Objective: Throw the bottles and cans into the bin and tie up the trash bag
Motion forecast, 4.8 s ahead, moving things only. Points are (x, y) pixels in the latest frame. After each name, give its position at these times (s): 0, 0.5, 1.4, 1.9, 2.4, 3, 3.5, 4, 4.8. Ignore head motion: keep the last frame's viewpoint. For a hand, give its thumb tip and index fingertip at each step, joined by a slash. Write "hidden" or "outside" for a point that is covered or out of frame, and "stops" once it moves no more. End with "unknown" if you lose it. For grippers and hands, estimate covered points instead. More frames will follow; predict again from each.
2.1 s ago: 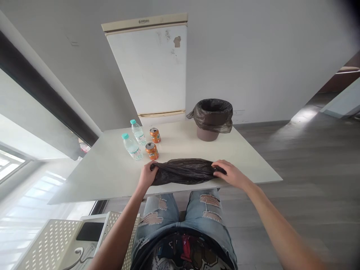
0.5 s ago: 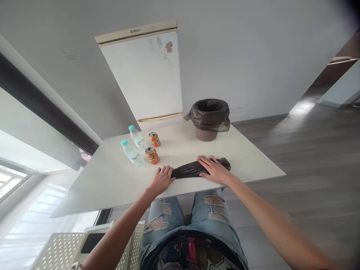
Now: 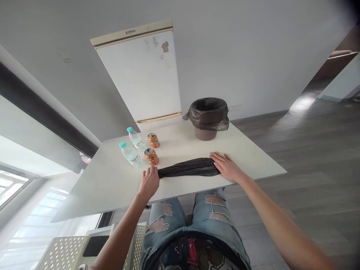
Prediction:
folded black trash bag: (187, 168) (171, 176) (173, 175) (171, 175) (176, 171) (203, 166) (194, 169) (188, 168) (182, 169)
left hand: (155, 175)/(157, 170) (200, 169)/(197, 158) (150, 184)/(146, 173) (145, 185)/(142, 175) (152, 182)/(146, 173) (174, 177)/(171, 164) (178, 178)/(176, 166) (167, 174)/(167, 162) (181, 173)/(181, 162)
right hand: (214, 163)/(208, 156) (197, 168)/(190, 158) (196, 168)/(191, 158) (198, 168)/(201, 167) unknown

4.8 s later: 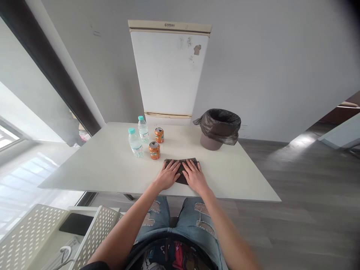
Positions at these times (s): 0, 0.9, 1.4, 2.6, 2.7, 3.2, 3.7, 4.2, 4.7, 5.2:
folded black trash bag: (182, 170) (185, 170) (182, 170) (184, 171) (184, 173) (181, 182) (180, 179) (181, 175) (182, 172) (175, 172)
left hand: (180, 174)/(182, 163) (176, 174)/(179, 163) (178, 174)/(179, 164) (177, 176)/(178, 171) (178, 180)/(179, 174) (169, 196)/(176, 188) (166, 187)/(168, 187) (166, 171)/(169, 167) (180, 178)/(182, 167) (170, 177)/(173, 168)
right hand: (184, 170)/(183, 162) (176, 169)/(174, 160) (184, 167)/(184, 159) (198, 170)/(200, 170) (197, 173)/(200, 168) (197, 198)/(189, 186) (198, 186)/(193, 181) (195, 171)/(193, 168) (190, 173)/(188, 164) (180, 176)/(178, 167)

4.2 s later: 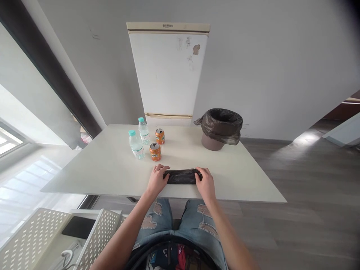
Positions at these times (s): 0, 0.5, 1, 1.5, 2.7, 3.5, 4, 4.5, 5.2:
folded black trash bag: (182, 176) (183, 173) (176, 174) (174, 173) (174, 174) (171, 173) (177, 178) (180, 195) (181, 176)
left hand: (167, 173)/(170, 169) (182, 179)/(183, 168) (172, 179)/(175, 170) (163, 175)/(165, 163) (167, 180)/(166, 166) (150, 168)/(152, 163) (163, 180)/(166, 175) (169, 198)/(177, 191) (172, 179)/(173, 184)
right hand: (197, 172)/(195, 169) (191, 174)/(189, 165) (181, 178)/(179, 169) (186, 177)/(182, 166) (186, 178)/(183, 166) (184, 182)/(179, 174) (179, 194)/(177, 184) (195, 201)/(178, 192) (185, 181)/(183, 187)

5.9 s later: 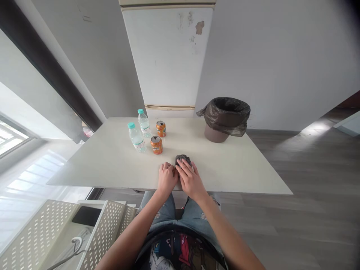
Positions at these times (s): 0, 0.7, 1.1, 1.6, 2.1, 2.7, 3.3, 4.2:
folded black trash bag: (183, 163) (184, 164) (184, 164) (183, 163) (184, 163) (227, 164) (250, 165) (252, 163)
left hand: (175, 169)/(175, 173) (179, 172)/(180, 160) (178, 172)/(180, 160) (175, 167)/(175, 158) (176, 167)/(176, 162) stops
right hand: (182, 175)/(176, 166) (182, 167)/(179, 157) (180, 167)/(179, 157) (179, 167)/(177, 158) (180, 167)/(178, 158) (223, 162)/(226, 157) (246, 161)/(251, 159) (239, 162)/(235, 165)

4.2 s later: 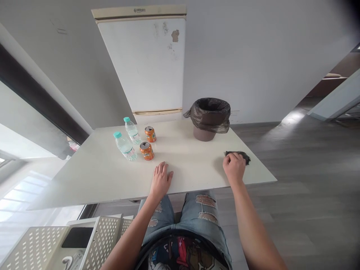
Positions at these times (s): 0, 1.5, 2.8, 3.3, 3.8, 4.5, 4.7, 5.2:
folded black trash bag: (238, 157) (235, 156) (211, 165) stops
small bin with black liner: (208, 119) (208, 119) (183, 140) (173, 144) stops
clear bottle with teal cap: (125, 147) (125, 147) (125, 147) (125, 147) (123, 148) (188, 117) (184, 124) (183, 126)
right hand: (227, 158)/(225, 161) (223, 147)/(221, 144) (182, 147)/(184, 139) (125, 140)/(125, 135) (115, 132)/(119, 132) (193, 97)/(195, 97) (184, 117)/(184, 115) (182, 129)/(180, 128)

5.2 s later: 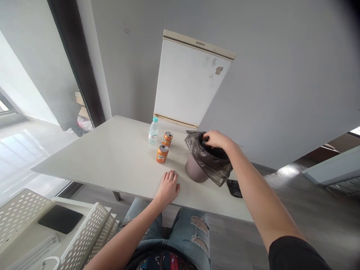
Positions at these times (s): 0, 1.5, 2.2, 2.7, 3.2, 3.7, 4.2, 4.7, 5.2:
clear bottle with teal cap: (154, 131) (156, 123) (225, 141) (218, 150) (217, 152) (217, 152) hidden hidden hidden
orange soda can: (162, 154) (162, 154) (162, 154) (162, 154) (162, 154) (162, 154) (179, 139) (212, 147) hidden
right hand: (205, 146)/(203, 144) (165, 115)/(162, 111) (240, 126)/(239, 124) (220, 149)/(219, 146) (215, 141)/(213, 142) (161, 152)/(165, 148) (185, 140)/(188, 131) (213, 151)/(214, 145) (210, 155)/(208, 154)

